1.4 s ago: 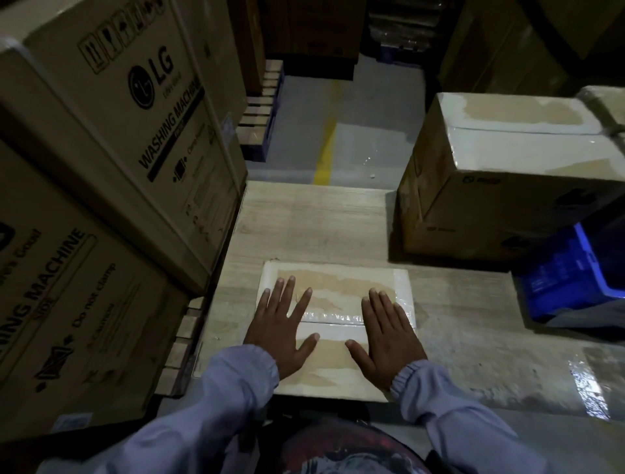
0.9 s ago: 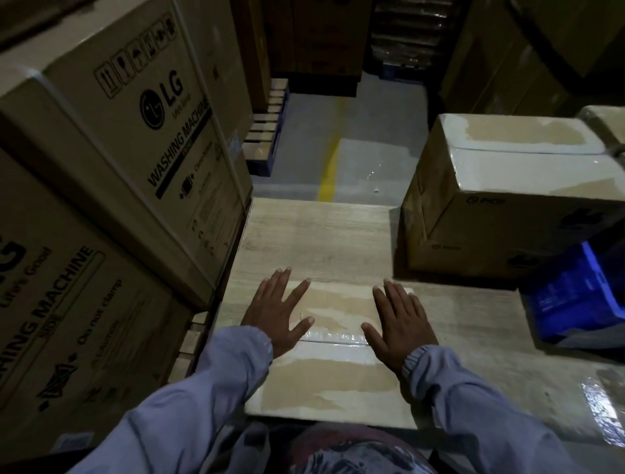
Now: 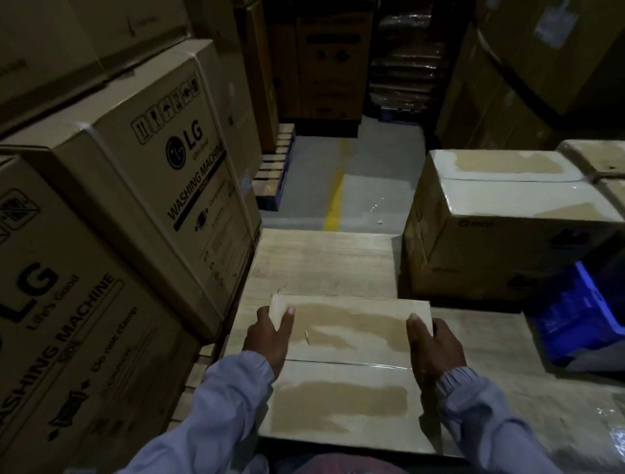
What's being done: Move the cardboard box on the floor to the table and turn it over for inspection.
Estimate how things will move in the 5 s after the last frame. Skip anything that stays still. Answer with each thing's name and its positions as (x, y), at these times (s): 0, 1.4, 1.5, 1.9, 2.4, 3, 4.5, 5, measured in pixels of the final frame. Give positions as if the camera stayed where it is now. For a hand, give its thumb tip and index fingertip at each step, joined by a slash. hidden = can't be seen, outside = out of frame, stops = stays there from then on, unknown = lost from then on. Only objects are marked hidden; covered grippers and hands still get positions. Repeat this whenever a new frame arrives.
taped PICO cardboard box with battery label: (349, 369) (351, 340) (351, 339) (346, 339) (349, 341) (353, 341) (348, 362) (346, 362)
left hand: (290, 307)/(275, 312) (323, 334)/(312, 294) (322, 332)/(311, 294) (316, 318)/(303, 289) (295, 300)/(267, 295) (273, 282)/(279, 302) (314, 368)/(312, 333) (323, 337)/(316, 306)
right hand: (413, 315)/(419, 323) (360, 344)/(365, 312) (359, 342)/(365, 314) (375, 324)/(386, 293) (404, 308)/(428, 293) (433, 295)/(439, 302) (373, 369)/(376, 344) (369, 338)/(376, 308)

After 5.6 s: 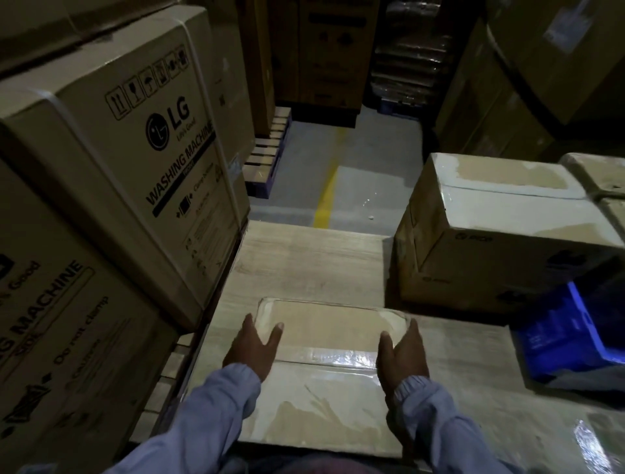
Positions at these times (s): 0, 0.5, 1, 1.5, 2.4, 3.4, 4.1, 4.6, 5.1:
taped PICO cardboard box with battery label: (328, 373) (332, 380) (338, 348) (337, 363) (341, 364) (356, 346) (306, 336) (323, 346) (321, 344)
left hand: (281, 324)/(251, 314) (275, 312)/(261, 318) (252, 315)/(253, 331) (274, 347)/(255, 315) (331, 356)/(326, 315) (278, 345)/(259, 315) (248, 303)/(240, 281) (265, 332)/(250, 306) (286, 341)/(286, 306)
right hand: (382, 335)/(405, 323) (408, 323)/(411, 318) (412, 341)/(424, 337) (394, 369)/(420, 339) (362, 357)/(372, 316) (434, 357)/(441, 308) (364, 356)/(374, 325) (378, 354)/(391, 318) (304, 351)/(303, 321)

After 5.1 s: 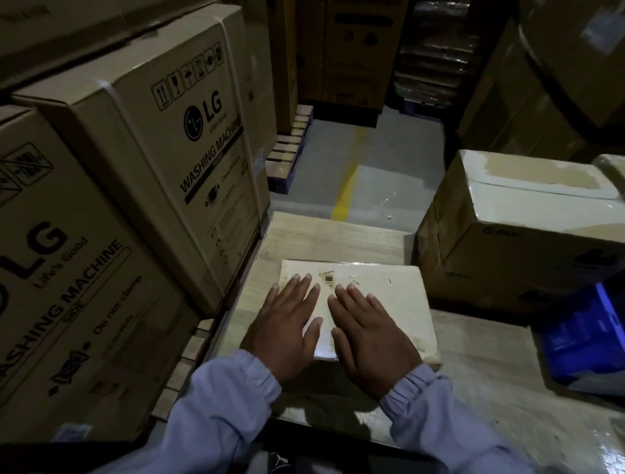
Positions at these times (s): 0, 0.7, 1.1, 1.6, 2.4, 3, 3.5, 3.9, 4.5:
taped PICO cardboard box with battery label: (350, 323) (352, 322) (350, 322) (354, 327) (346, 319) (345, 334) (342, 334) (345, 336) (346, 338)
left hand: (318, 317)/(316, 287) (339, 314)/(334, 277) (323, 310)/(318, 272) (303, 299)/(296, 290) (301, 284)/(284, 255) (288, 325)/(266, 297) (306, 330)/(287, 309) (321, 327)/(310, 287) (322, 327)/(317, 292)
right hand: (335, 327)/(333, 301) (360, 316)/(362, 279) (392, 317)/(402, 274) (420, 332)/(421, 294) (398, 337)/(408, 301) (395, 335)/(410, 308) (333, 345)/(335, 320) (346, 332)/(351, 300) (385, 328)/(391, 295)

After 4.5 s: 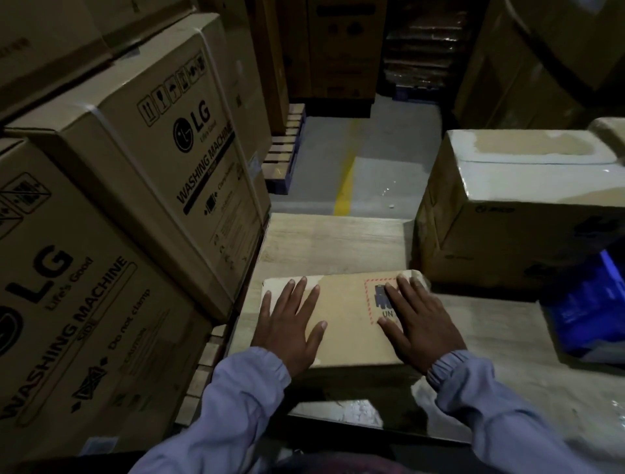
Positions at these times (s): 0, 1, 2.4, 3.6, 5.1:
taped PICO cardboard box with battery label: (347, 330) (377, 313) (331, 314) (328, 311) (332, 292)
left hand: (322, 322)/(315, 288) (318, 321)/(296, 295) (276, 306)/(267, 286) (309, 300)/(293, 264) (264, 279)/(272, 284)
right hand: (383, 317)/(389, 283) (457, 293)/(453, 259) (375, 313)/(391, 283) (330, 300)/(341, 260) (386, 283)/(394, 280)

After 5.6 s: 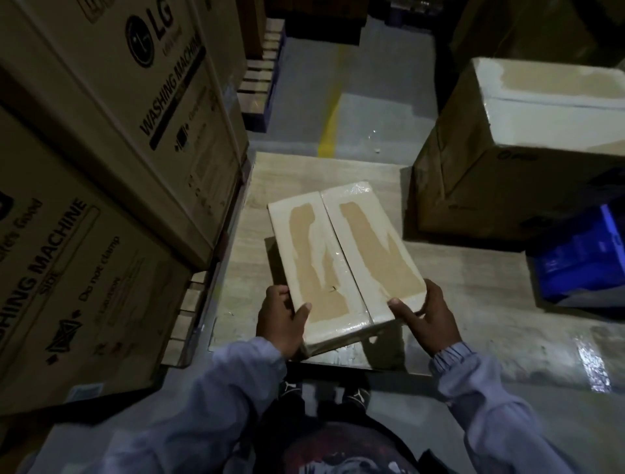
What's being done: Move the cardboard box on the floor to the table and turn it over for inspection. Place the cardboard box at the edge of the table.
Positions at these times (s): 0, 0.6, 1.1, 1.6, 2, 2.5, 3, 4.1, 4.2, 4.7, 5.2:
taped PICO cardboard box with battery label: (345, 266) (344, 273) (344, 275) (343, 269) (351, 272) (353, 268) (353, 226) (362, 176) (363, 176) (368, 176) (368, 176)
left hand: (309, 305)/(290, 291) (316, 269)/(309, 217) (325, 267)/(337, 204) (333, 263)/(324, 201) (321, 279)/(301, 233) (316, 278)/(275, 236) (311, 219)/(296, 212) (334, 179)/(312, 149) (335, 179)/(313, 149) (333, 185)/(319, 155) (332, 252)/(313, 220)
right hand: (393, 301)/(412, 283) (379, 312)/(380, 322) (358, 319)/(360, 325) (379, 304)/(386, 300) (414, 275)/(418, 260) (419, 280)/(426, 272) (426, 215)/(430, 205) (386, 180)/(398, 167) (384, 186)/(395, 176) (389, 185)/(399, 171) (379, 248)/(395, 236)

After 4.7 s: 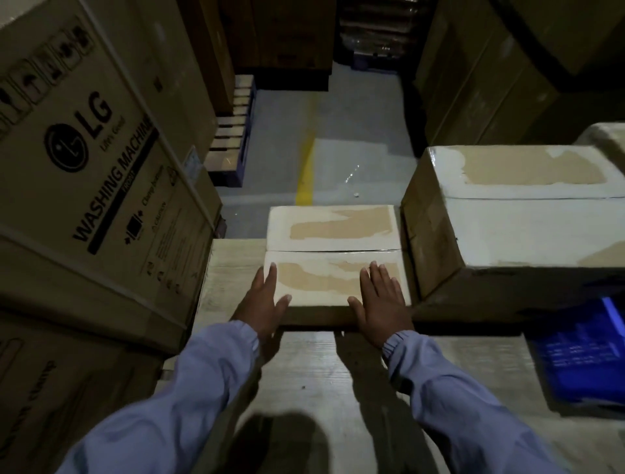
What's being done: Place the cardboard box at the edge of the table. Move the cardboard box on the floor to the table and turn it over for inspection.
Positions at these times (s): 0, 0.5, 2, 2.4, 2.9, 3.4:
left hand: (289, 293)/(271, 259) (290, 390)/(268, 343) outside unknown
right hand: (353, 295)/(364, 268) (341, 405)/(367, 357) outside outside unknown

